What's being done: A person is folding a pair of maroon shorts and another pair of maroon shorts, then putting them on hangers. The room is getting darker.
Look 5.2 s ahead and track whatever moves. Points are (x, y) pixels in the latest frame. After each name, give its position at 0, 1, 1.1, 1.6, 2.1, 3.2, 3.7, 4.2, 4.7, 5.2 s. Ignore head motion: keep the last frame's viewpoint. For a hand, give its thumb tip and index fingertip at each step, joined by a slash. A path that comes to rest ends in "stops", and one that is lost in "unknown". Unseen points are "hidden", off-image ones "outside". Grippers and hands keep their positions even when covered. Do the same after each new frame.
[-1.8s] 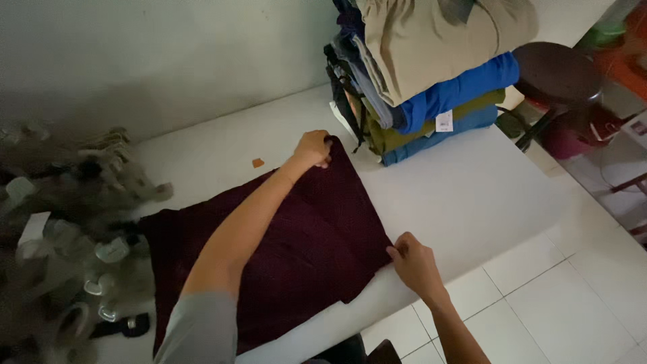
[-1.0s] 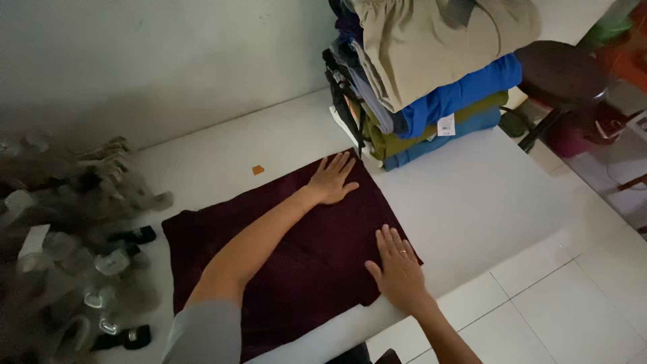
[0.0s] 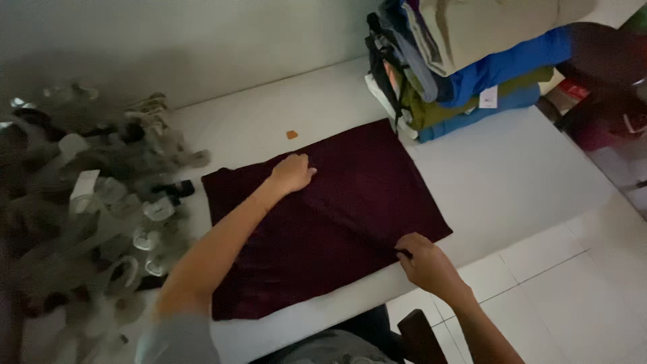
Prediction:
maroon shorts: (321, 222) (324, 214) (323, 218) (324, 217) (321, 214) (320, 205) (316, 213) stops
left hand: (317, 174)/(306, 166) (325, 170)/(317, 156) (293, 182)/(282, 169) (226, 178)/(218, 175) (265, 213)/(255, 194) (236, 303)/(257, 279) (212, 315)/(226, 302) (212, 332)/(191, 315) (213, 321)/(211, 294) (202, 308)/(207, 292)
right hand: (398, 259)/(397, 251) (348, 183)/(348, 160) (336, 175)/(337, 154) (331, 170)/(338, 150) (353, 182)/(362, 160) (436, 211)/(446, 215) (423, 232)/(428, 209) (392, 148)/(381, 129) (416, 222)/(408, 201) (447, 233)/(437, 230)

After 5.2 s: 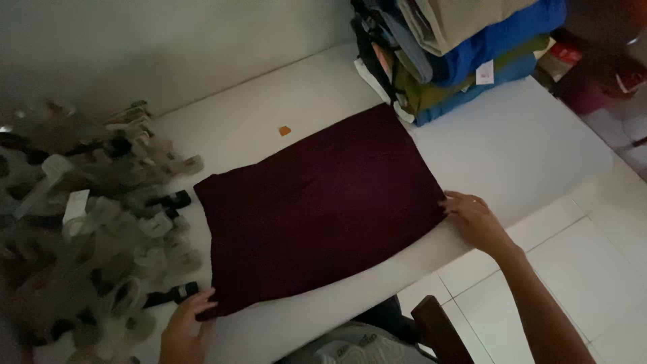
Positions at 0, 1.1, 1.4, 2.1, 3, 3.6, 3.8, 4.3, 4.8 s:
maroon shorts: (318, 210) (307, 202) (309, 228) (303, 235) (317, 254) stops
left hand: (215, 321)/(218, 305) (234, 249)/(225, 237) (244, 192)/(238, 190) (223, 185)/(216, 185) (244, 239)/(239, 234) (242, 241)/(240, 228) (249, 240)/(247, 232) (255, 241)/(244, 233) (250, 240)/(242, 231)
right hand: (453, 217)/(443, 216) (412, 197)/(415, 200) (355, 298)/(359, 304) (308, 147)/(322, 139) (361, 201)/(360, 188) (365, 193)/(364, 180) (371, 196)/(372, 186) (368, 201)/(369, 190) (362, 194)/(365, 183)

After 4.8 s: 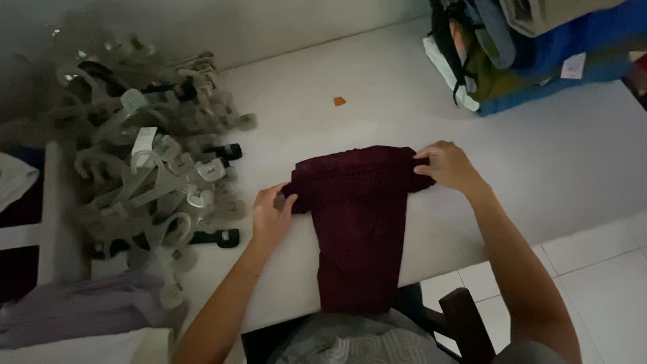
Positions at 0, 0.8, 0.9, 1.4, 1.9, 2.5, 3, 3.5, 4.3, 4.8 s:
maroon shorts: (361, 220) (360, 218) (360, 218) (360, 218) (360, 218) (360, 218) (365, 233) (365, 236) (360, 236) (358, 234)
clear plastic clip hanger: hidden hidden hidden hidden (191, 204) (348, 169) (382, 164) (381, 162) (376, 161) (375, 161)
left hand: (296, 198)/(289, 189) (210, 179)/(216, 181) (168, 184)/(143, 172) (129, 203)/(98, 200) (162, 203)/(133, 185) (301, 190)/(297, 178) (321, 175)/(314, 154) (318, 179)/(316, 173) (317, 179)/(317, 170) (313, 177)/(308, 160)
right hand: (413, 174)/(417, 164) (243, 176)/(234, 152) (212, 177)/(198, 163) (185, 207)/(181, 203) (202, 179)/(208, 178) (380, 162)/(379, 166) (324, 182)/(325, 160) (320, 180)/(333, 168) (320, 176)/(327, 168) (315, 183)/(322, 165)

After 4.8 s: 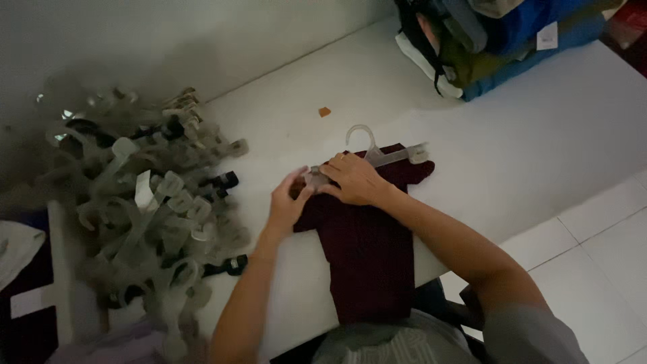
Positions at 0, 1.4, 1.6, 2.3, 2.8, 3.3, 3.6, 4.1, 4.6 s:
clear plastic clip hanger: (372, 162) (355, 170) (355, 169) (356, 169) (354, 171) (360, 168) (362, 169) (347, 163) (357, 154)
left hand: (314, 189)/(306, 172) (296, 199)/(278, 190) (302, 198)/(289, 189) (294, 199)/(290, 190) (294, 194)/(293, 195) (298, 194)/(296, 196) (299, 193)/(293, 194) (294, 189)/(292, 186) (303, 172)/(284, 165)
right hand: (317, 194)/(321, 175) (299, 197)/(298, 174) (300, 201)/(302, 180) (303, 196)/(299, 179) (305, 200)/(293, 176) (303, 201)/(300, 181) (306, 198)/(304, 182) (388, 157)/(387, 132) (405, 156)/(402, 146)

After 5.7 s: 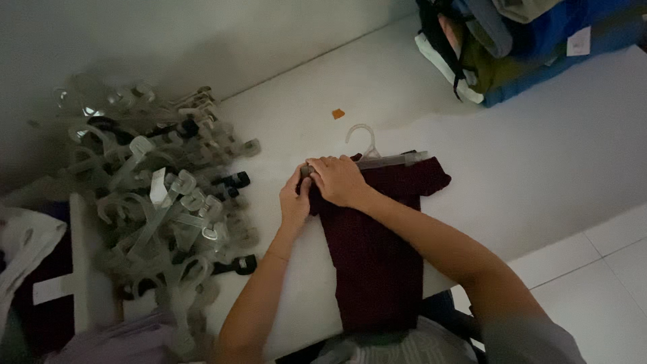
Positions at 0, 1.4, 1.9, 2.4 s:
clear plastic clip hanger: (368, 162) (370, 158) (369, 157) (378, 153)
left hand: (311, 180)/(305, 167) (320, 187)/(308, 177) (320, 187)/(307, 174) (318, 187)/(306, 187)
right hand: (313, 179)/(310, 167) (322, 160)/(322, 156) (319, 192)/(316, 171) (332, 169)/(329, 172)

